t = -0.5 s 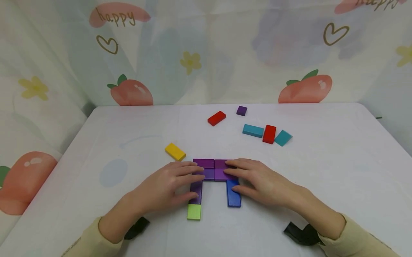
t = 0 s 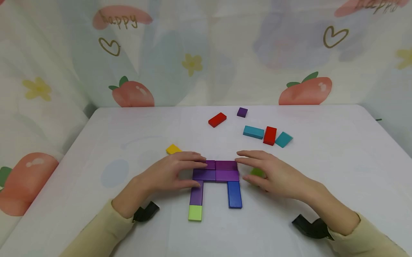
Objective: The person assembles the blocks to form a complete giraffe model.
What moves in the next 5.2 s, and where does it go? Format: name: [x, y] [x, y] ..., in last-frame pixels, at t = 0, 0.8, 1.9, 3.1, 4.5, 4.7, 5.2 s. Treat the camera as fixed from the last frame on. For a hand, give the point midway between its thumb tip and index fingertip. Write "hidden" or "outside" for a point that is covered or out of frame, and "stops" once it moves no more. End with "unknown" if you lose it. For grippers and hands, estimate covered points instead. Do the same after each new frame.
red square block: hidden [269, 184] [270, 184] [269, 181] [241, 196] [240, 200] [237, 212]
right hand: [246, 169] [271, 184] [276, 189] [276, 186] [249, 199] [247, 204] [244, 217]

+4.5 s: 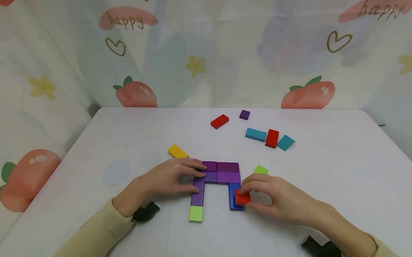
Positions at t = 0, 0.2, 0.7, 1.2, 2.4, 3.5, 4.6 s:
red square block: [243, 198] [241, 202] [238, 214] [237, 217] stops
right hand: [250, 201] [248, 206] [245, 218] [243, 221] [244, 219] [256, 182] [263, 181]

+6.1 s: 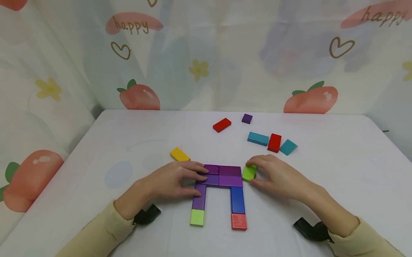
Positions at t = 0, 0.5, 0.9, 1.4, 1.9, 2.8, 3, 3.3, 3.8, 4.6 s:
right hand: [256, 175] [258, 170] [262, 161] [266, 151] [264, 141] [259, 141] [259, 142] [257, 144] stops

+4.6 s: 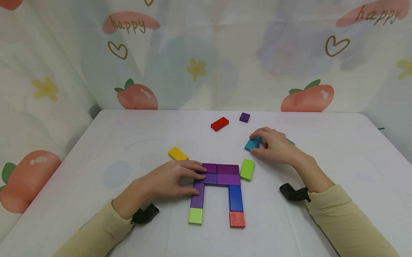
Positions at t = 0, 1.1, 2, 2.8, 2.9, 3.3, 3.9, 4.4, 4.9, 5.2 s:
red rectangular block: [273, 139] [273, 139] [272, 141] [269, 139] [266, 138] [259, 136] [256, 137] stops
right hand: [258, 144] [255, 151] [276, 138] [273, 138] [270, 137] [263, 135] stops

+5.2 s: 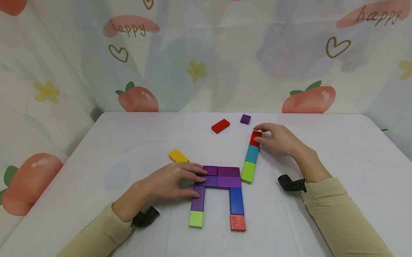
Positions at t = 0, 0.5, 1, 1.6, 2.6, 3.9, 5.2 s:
red rectangular block: [221, 126] [221, 126] [221, 126] [220, 126] [232, 118] [261, 124] [259, 126]
right hand: [261, 135] [248, 126] [233, 121] [223, 124] [237, 120] [267, 122] [265, 125]

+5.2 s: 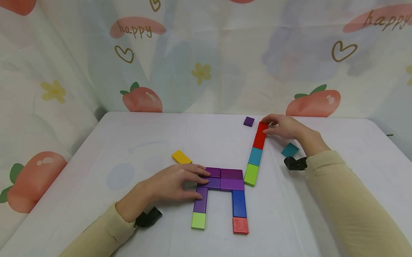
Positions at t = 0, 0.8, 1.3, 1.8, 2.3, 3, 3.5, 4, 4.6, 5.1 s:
purple square block: [248, 121] [248, 121] [249, 122] [249, 120] [263, 116] stops
right hand: [269, 127] [261, 120] [255, 121] [257, 120] [270, 116] [271, 120] [272, 119] [276, 117] [289, 129] [299, 140]

